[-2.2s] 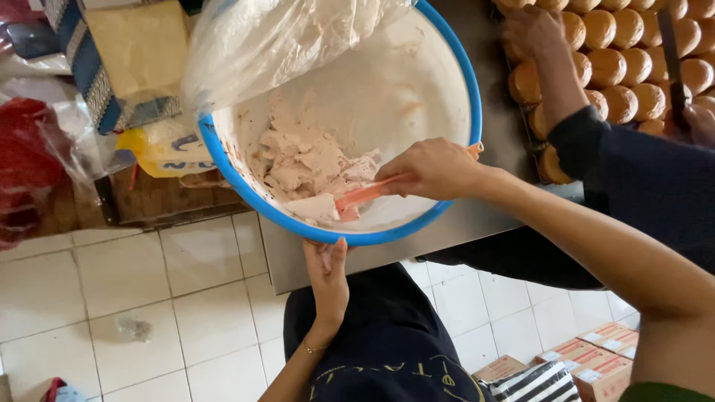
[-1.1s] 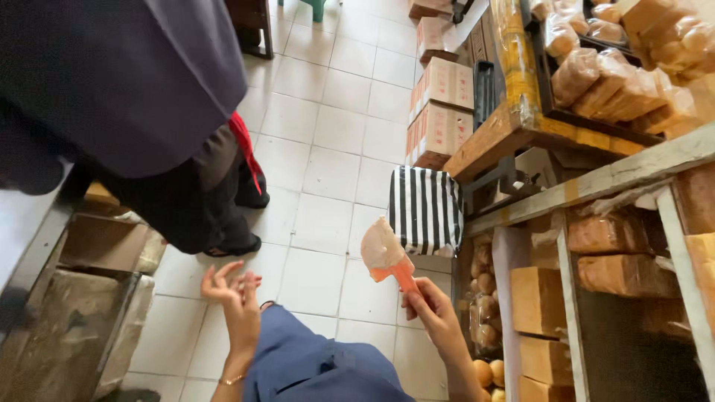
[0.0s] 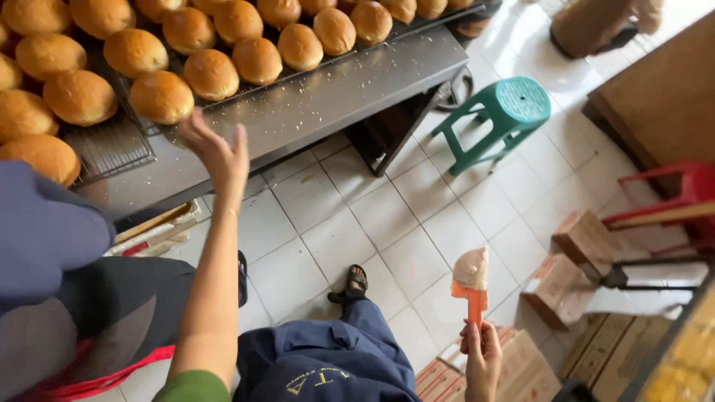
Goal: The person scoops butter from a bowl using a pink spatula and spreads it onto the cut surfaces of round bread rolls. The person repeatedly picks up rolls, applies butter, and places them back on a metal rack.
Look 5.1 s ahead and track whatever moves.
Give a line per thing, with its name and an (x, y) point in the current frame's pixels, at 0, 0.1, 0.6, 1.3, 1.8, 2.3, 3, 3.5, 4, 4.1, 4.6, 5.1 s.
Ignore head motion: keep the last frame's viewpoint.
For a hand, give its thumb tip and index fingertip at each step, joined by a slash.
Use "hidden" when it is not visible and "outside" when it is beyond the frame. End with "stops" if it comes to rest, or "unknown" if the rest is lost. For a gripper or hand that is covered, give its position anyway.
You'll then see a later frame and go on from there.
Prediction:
pink spatula: (474, 293) (479, 236) (340, 101) (291, 16) (290, 16) (287, 22) (258, 55) (276, 25) (277, 11) outside (281, 12) (289, 26)
round bread roll: (161, 97) (167, 90) (222, 41) outside outside outside (207, 35) (167, 63) (169, 71) stops
round bread roll: (135, 53) (135, 53) (135, 53) (135, 53) (135, 53) (135, 53) (135, 53) (135, 53) (143, 8) (193, 24) (241, 45) (243, 35)
left hand: (239, 134)/(201, 115) (168, 98)/(108, 113) (197, 97)/(196, 93) (238, 35)/(197, 47) (264, 33)/(239, 52) (251, 42)/(224, 52) (209, 75)/(193, 82) (155, 76)/(145, 80) outside/(108, 0) (167, 29)/(188, 26) (248, 47)/(211, 62) (246, 47)/(214, 50)
right hand: (475, 330)/(466, 329) (488, 270)/(479, 268) (364, 117)/(361, 131) (310, 30)/(300, 37) (329, 6)/(323, 15) (324, 14)/(326, 23) (292, 47)/(288, 51) (306, 26)/(302, 30) (301, 17)/(301, 33) (281, 8)/(278, 20) (310, 15)/(308, 14) (326, 15)/(328, 22)

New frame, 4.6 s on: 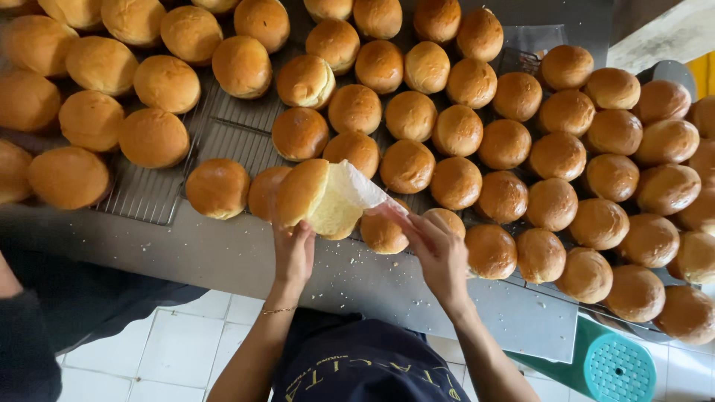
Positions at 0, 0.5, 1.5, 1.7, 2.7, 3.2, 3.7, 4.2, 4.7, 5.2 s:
pink spatula: (380, 203) (368, 234) (406, 196) (402, 204) (382, 190) (359, 222) (369, 187) (399, 185) (407, 195) (364, 160)
round bread roll: (316, 198) (320, 199) (230, 123) (237, 130) stops
round bread roll: (241, 66) (241, 66) (241, 66) (241, 66) (327, 187) (335, 179) (331, 170) (234, 35) (273, 59) (273, 59)
round bread roll: (261, 21) (261, 21) (261, 21) (261, 21) (261, 21) (261, 21) (261, 21) (261, 21) (270, 10) (345, 169)
left hand: (307, 224)/(277, 191) (301, 227)/(283, 188) (210, 104)/(209, 109) (245, 112)/(232, 99) (282, 206)/(306, 176) (302, 200)/(297, 177) (298, 201)/(292, 177) (230, 49)/(221, 51) (289, 21)/outside (313, 163)/(335, 150)
right hand: (404, 235)/(407, 223) (413, 260)/(414, 259) (423, 231)/(418, 233) (420, 238)/(413, 247) (398, 224)/(390, 219) (399, 253)/(387, 248) (408, 220)/(402, 217) (421, 218)/(417, 219) (424, 229)/(423, 231) (380, 197)/(366, 195)

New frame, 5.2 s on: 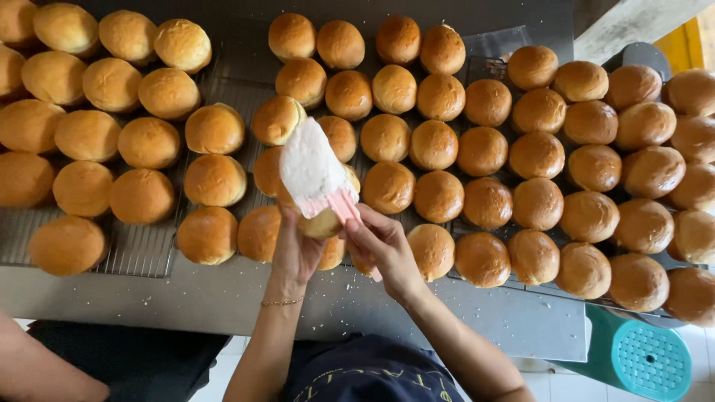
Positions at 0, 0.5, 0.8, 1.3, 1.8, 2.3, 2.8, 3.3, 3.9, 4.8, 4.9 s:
pink spatula: (333, 197) (349, 222) (377, 223) (334, 234) (397, 201) (410, 202) (375, 202) (379, 243) (381, 213) (405, 195) (407, 199)
round bread roll: (318, 207) (314, 204) (304, 212) (293, 190) (240, 87) (231, 86) stops
round bread roll: (292, 37) (292, 37) (292, 37) (292, 37) (292, 37) (288, 6) (332, 202) (341, 204) (339, 197) (289, 40) (289, 40)
round bread roll: (301, 83) (301, 83) (301, 83) (301, 83) (301, 83) (301, 83) (301, 83) (301, 83) (301, 83) (301, 83) (302, 62)
left hand: (285, 206)/(308, 187) (298, 237)/(283, 204) (274, 248)/(273, 207) (264, 210)/(268, 188) (243, 69)/(236, 69) (297, 8)/outside (299, 216)/(339, 188) (330, 228)/(332, 201) (325, 227)/(323, 191) (318, 86)/(273, 51) (321, 69)/(290, 49)
right hand: (354, 230)/(340, 230) (392, 256)/(369, 241) (414, 259)/(410, 250) (369, 252)/(367, 253) (418, 232)/(410, 228) (424, 230)/(417, 235) (387, 234)/(378, 241) (418, 280)/(398, 263) (417, 246)/(403, 238) (427, 227)/(421, 225) (427, 232)/(415, 230)

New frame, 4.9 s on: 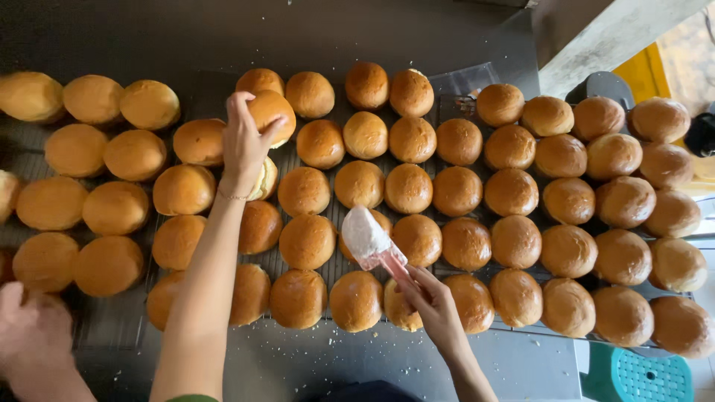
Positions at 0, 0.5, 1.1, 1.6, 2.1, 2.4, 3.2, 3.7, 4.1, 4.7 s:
pink spatula: (382, 252) (353, 284) (365, 300) (371, 310) (403, 262) (409, 264) (360, 259) (372, 275) (351, 315) (336, 297)
round bread roll: (269, 117) (353, 251) (336, 262) (336, 264) (268, 155) (265, 124) (256, 133) stops
round bread roll: (263, 179) (263, 179) (263, 179) (263, 179) (263, 179) (263, 179) (283, 223) (312, 260) (315, 258) (307, 260)
left hand: (288, 124)/(255, 108) (313, 268)/(338, 251) (311, 284)/(295, 260) (293, 298)/(311, 259) (239, 150)/(228, 137) (266, 103)/(238, 106) (245, 249)/(262, 229) (301, 306)/(292, 260) (301, 300)/(300, 261) (293, 295)/(288, 250)
right hand: (404, 287)/(392, 284) (375, 319)/(361, 313) (406, 348)/(383, 324) (403, 347)/(402, 340) (427, 301)/(425, 310) (427, 302)/(424, 310) (376, 297)/(363, 309) (406, 319)/(407, 303) (394, 345)/(380, 336) (373, 327)/(366, 322)

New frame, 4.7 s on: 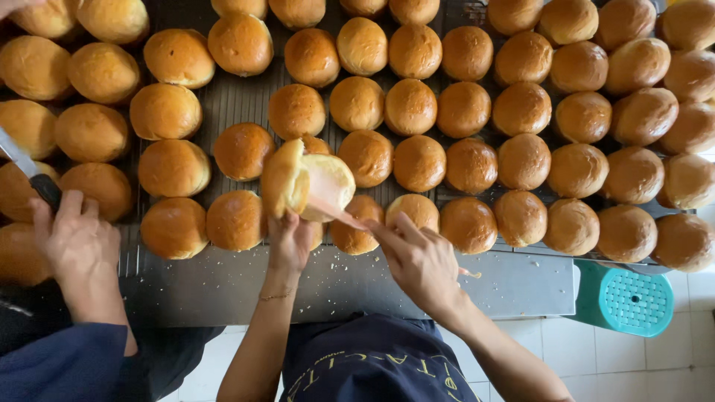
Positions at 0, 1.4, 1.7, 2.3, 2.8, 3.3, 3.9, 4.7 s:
pink spatula: (338, 213) (341, 200) (367, 189) (348, 234) (354, 213) (397, 196) (306, 229) (347, 248)
round bread roll: (305, 182) (237, 104) stops
round bread roll: (244, 151) (306, 196) (311, 184) (311, 190) (247, 173) (233, 162) stops
round bread roll: (236, 220) (236, 220) (236, 220) (236, 220) (236, 220) (236, 220) (307, 231) (307, 203)
left hand: (292, 215)/(285, 172) (267, 222)/(303, 188) (279, 217)/(279, 181) (284, 236)/(284, 189) (194, 176)/(216, 154) (246, 191)/(197, 168) (305, 267)/(297, 211) (278, 238)/(293, 199)
right hand: (378, 241)/(371, 238) (364, 237)/(354, 245) (416, 227)/(404, 216) (385, 271)/(382, 260) (394, 248)/(389, 236) (414, 236)/(406, 229) (330, 264)/(327, 277) (392, 281)/(369, 259)

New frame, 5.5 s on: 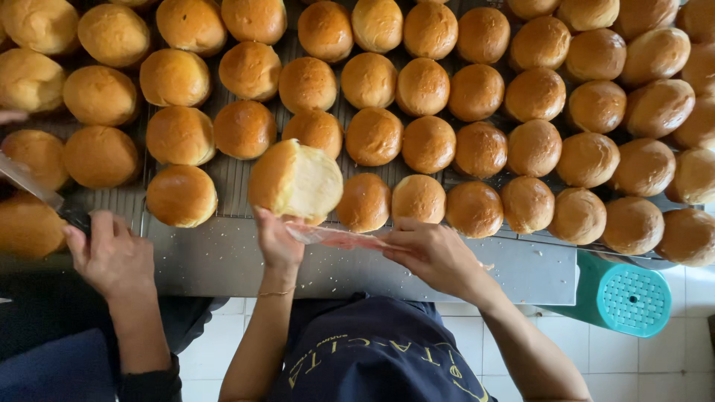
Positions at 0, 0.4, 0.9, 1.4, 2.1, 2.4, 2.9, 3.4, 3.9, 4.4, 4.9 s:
pink spatula: (341, 238) (406, 190) (366, 190) (371, 186) (359, 232) (347, 229) (419, 194) (424, 190) (387, 275) outside outside
round bread roll: (295, 182) (246, 194) (230, 193) (230, 193) (230, 193) (230, 193) (230, 193) (230, 193) (230, 193) (230, 193) hidden
round bread roll: (294, 198) (294, 198) (284, 188) (314, 179) (323, 186) (310, 183) (309, 203) (296, 205) (296, 205) (296, 205) hidden
round bread roll: (312, 133) (312, 133) (312, 133) (312, 133) (312, 133) (312, 133) (312, 133) (312, 138) (348, 296) outside outside
left hand: (258, 214)/(264, 189) (249, 181)/(252, 173) (270, 200)/(262, 168) (289, 203)/(280, 171) (291, 216)/(289, 182) (273, 214)/(274, 180) (313, 190)/(310, 182) (331, 159)/(287, 103) (322, 314)/(334, 254) outside outside
right hand: (384, 255)/(383, 254) (424, 233)/(414, 224) (382, 232)/(370, 241) (406, 227)/(402, 216) (403, 263)/(397, 255) (392, 252)/(383, 252) (434, 232)/(427, 222) (438, 235)/(430, 223) (414, 310)/(407, 318) outside outside

